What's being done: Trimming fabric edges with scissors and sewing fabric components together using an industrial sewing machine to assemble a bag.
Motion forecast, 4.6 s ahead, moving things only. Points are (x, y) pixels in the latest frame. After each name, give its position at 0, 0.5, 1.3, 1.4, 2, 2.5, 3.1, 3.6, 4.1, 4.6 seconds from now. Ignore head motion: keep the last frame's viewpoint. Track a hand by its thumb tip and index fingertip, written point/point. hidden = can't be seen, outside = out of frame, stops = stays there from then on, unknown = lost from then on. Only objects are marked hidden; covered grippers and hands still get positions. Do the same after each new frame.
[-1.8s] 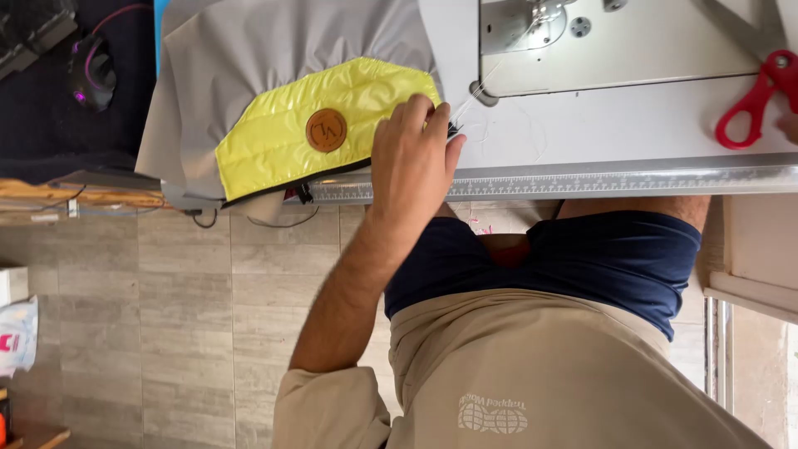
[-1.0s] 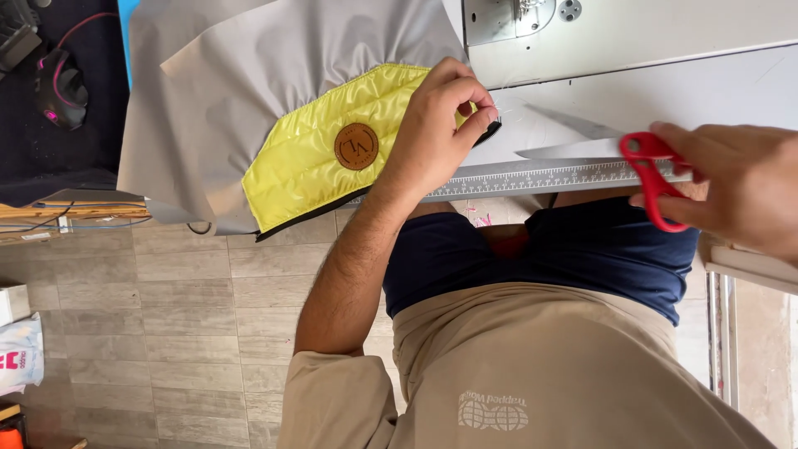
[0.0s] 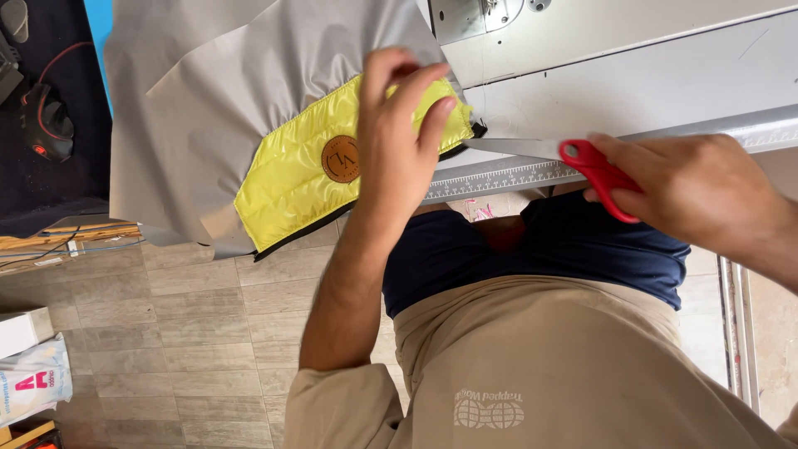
red-handled scissors: (574, 152) (550, 225) (492, 194) (490, 201) (494, 194) (496, 194) (556, 167) (564, 159) (556, 244) (550, 233)
yellow quilted bag panel with gray lining: (339, 150) (337, 151) (353, 160) (352, 161) (354, 158) (358, 157) (382, 177) (388, 180) (393, 176) (406, 181)
left hand: (451, 94)/(445, 69) (444, 134)/(454, 140) (467, 162)/(469, 165) (465, 161)/(465, 162) (469, 163)/(469, 168) (476, 165)/(475, 168) (501, 223)/(502, 220) (496, 219)/(499, 205) (512, 193)/(515, 206) (535, 201)/(536, 215)
right hand: (613, 190)/(594, 141) (543, 270)/(541, 234) (486, 222)/(495, 234) (485, 235)/(493, 242) (490, 227)/(499, 236) (489, 227)/(500, 235) (512, 210)/(524, 182) (518, 212)/(526, 177) (544, 279)/(539, 255) (537, 264)/(540, 253)

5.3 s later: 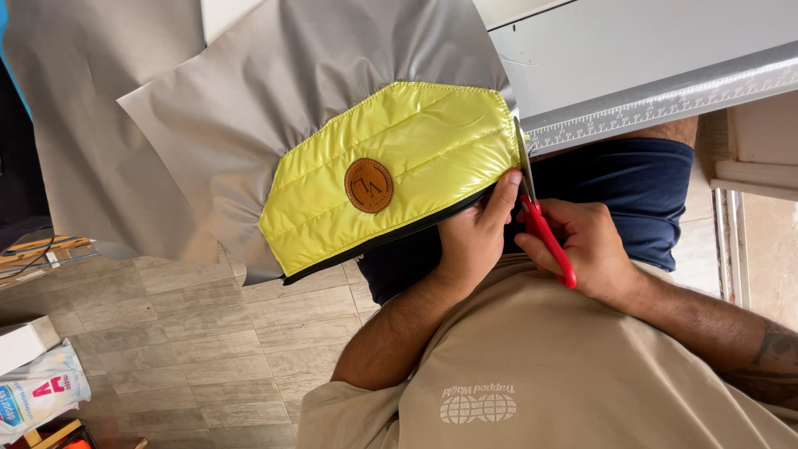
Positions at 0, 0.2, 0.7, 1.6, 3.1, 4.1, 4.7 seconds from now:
red-handled scissors: (531, 207) (530, 206) (530, 209) (530, 206) (550, 200) (602, 258) (558, 235)
yellow quilted bag panel with gray lining: (377, 170) (378, 169) (379, 169) (377, 175) (396, 163) (357, 151) (356, 155)
left hand: (511, 176)/(510, 190) (511, 175)/(510, 189) (516, 175)/(507, 177) (517, 181)/(512, 195) (530, 209)/(520, 185) (431, 229)/(408, 199) (415, 237)/(398, 208)
right hand: (523, 238)/(529, 231) (523, 239)/(527, 229) (519, 235)/(527, 233) (520, 238)/(530, 239) (532, 232)/(540, 240) (606, 303)/(617, 291) (557, 268)/(553, 248)

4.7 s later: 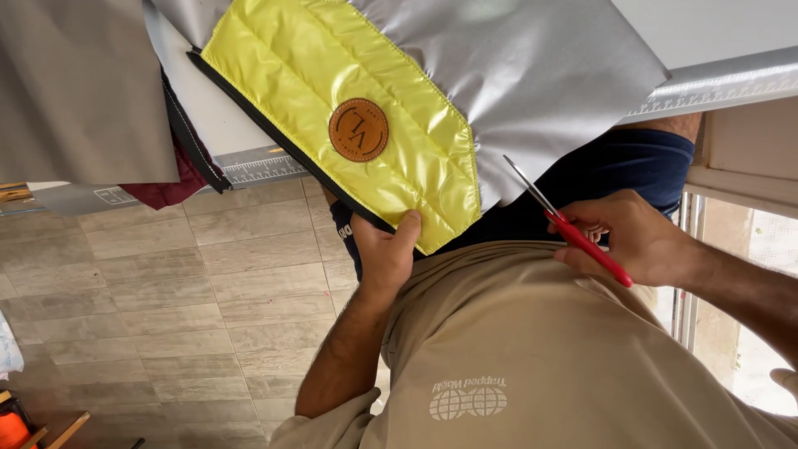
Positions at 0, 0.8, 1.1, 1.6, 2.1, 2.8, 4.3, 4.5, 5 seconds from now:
red-handled scissors: (561, 222) (557, 225) (550, 214) (552, 215) (543, 200) (539, 194) (525, 170) (519, 155) (501, 150)
yellow quilted bag panel with gray lining: (357, 117) (358, 118) (379, 123) (381, 124) (398, 131) (414, 142) (420, 149) (418, 148) (401, 149)
left hand: (414, 213)/(397, 180) (417, 214)/(403, 182) (430, 223)/(416, 194) (434, 225)/(422, 194) (443, 236)/(438, 207) (452, 246)/(449, 224) (436, 216)/(413, 186) (436, 218)/(413, 187) (424, 218)/(403, 194)
right hand: (557, 255)/(553, 234) (554, 260)/(558, 245) (544, 249)/(547, 233) (545, 246)/(548, 232) (532, 234)/(564, 233) (528, 226)/(551, 226) (510, 213)/(547, 213) (499, 198)/(541, 199) (493, 191)/(506, 187)

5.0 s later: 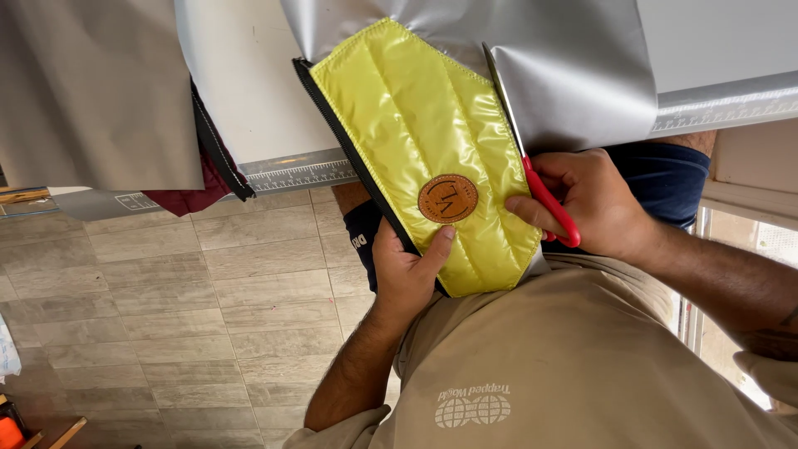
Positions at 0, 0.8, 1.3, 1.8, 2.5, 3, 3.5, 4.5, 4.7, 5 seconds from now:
red-handled scissors: (526, 162) (472, 122) (426, 84) (388, 63) outside (461, 102) (512, 194) (521, 211) stops
yellow quilted bag panel with gray lining: (426, 160) (391, 166) (369, 169) (351, 171) (341, 204) (346, 193) (399, 190) (418, 189) stops
left hand: (448, 228)/(426, 204) (412, 233)/(393, 207) (389, 234)/(373, 209) (372, 233)/(357, 210) (358, 258)/(344, 238) (366, 253)/(344, 228) (384, 200)/(360, 160) (398, 201)/(377, 161) stops
right hand: (518, 203)/(530, 198) (462, 173)/(477, 173) (416, 134)/(449, 152) (379, 115)/(417, 135) outside/(320, 28) (424, 176)/(430, 124) (486, 245)/(509, 227) (521, 246)/(522, 223) (514, 245)/(515, 224) (514, 244)/(517, 230)

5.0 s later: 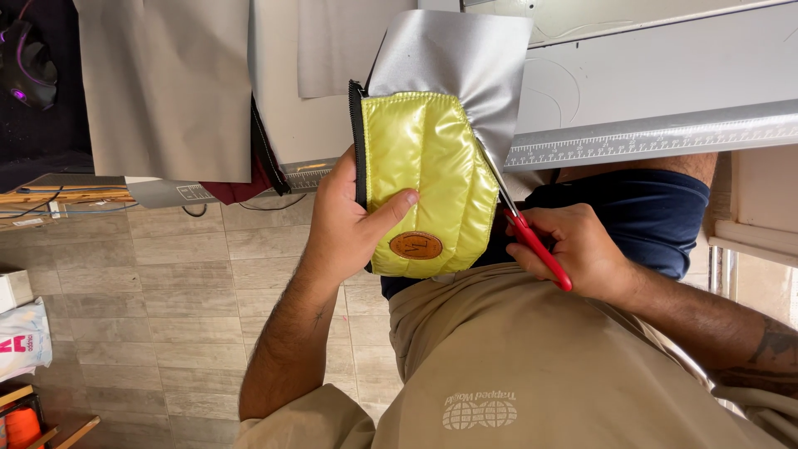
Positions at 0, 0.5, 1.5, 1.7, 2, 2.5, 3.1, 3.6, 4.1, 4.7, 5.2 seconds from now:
red-handled scissors: (519, 220) (514, 208) (519, 194) (524, 206) (541, 203) (546, 209) (536, 204) (528, 210) (512, 209) (497, 216) (541, 187)
yellow quilted bag panel with gray lining: (424, 182) (434, 191) (449, 198) (442, 211) (449, 225) (455, 231) (464, 243) (461, 243) (472, 248) (469, 270) (470, 284)
left hand: (406, 191)/(391, 159) (416, 200)/(405, 166) (429, 211)/(420, 180) (426, 224)/(419, 186) (436, 240)/(437, 195) (436, 243)/(435, 206) (443, 253)/(442, 220) (460, 238)/(446, 215) (470, 181)/(462, 197) (469, 205)/(459, 222) (492, 215)/(475, 231)
right hand: (512, 245)/(515, 233) (505, 233)/(509, 219) (509, 227)/(517, 216) (522, 240)/(528, 225) (539, 244)/(530, 217) (550, 245)/(544, 215) (541, 242)/(527, 211) (535, 244)/(523, 215) (513, 239)/(511, 214) (495, 259)/(496, 224) (524, 251)/(508, 206)

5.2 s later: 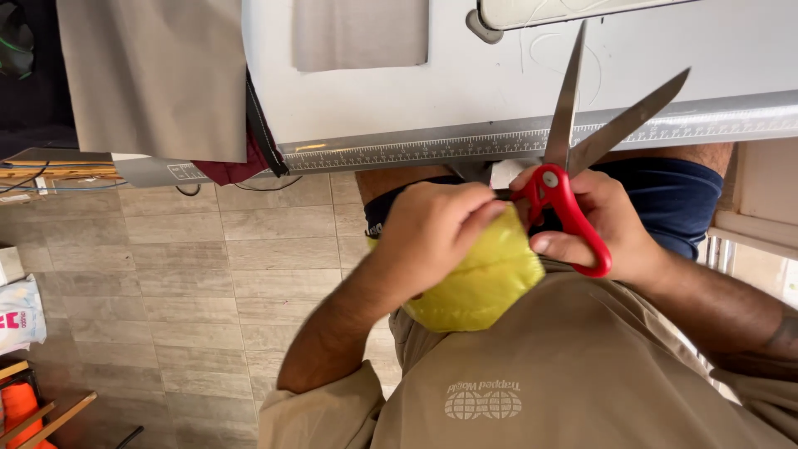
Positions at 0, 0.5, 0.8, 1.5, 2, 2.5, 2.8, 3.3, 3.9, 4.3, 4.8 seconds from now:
red-handled scissors: (555, 177) (638, 132) (557, 133) (638, 105) (561, 200) (571, 245) (570, 223) (563, 221) (561, 222) (560, 216) (563, 215)
yellow quilted bag panel with gray lining: (476, 277) (488, 287) (431, 184) (494, 137) (434, 170) (361, 160) (383, 160) (382, 158) (384, 158) (399, 159) (406, 162)
left hand: (502, 205)/(483, 222) (527, 250)/(470, 254) (528, 272)/(505, 284) (549, 279)/(501, 198) (438, 210)/(381, 166) (425, 211)/(402, 170) (444, 220)/(440, 188) (441, 216)/(432, 180) (440, 214)/(430, 179) (451, 218)/(450, 188) (456, 224)/(447, 186)
right hand: (534, 245)/(518, 196) (622, 187)/(586, 153) (552, 234)/(506, 146) (537, 169)/(563, 130) (496, 252)/(505, 240) (567, 276)/(554, 252) (561, 254)/(553, 231) (555, 253)/(551, 228) (553, 256)/(546, 230) (552, 247)/(547, 225) (551, 249)/(552, 232)

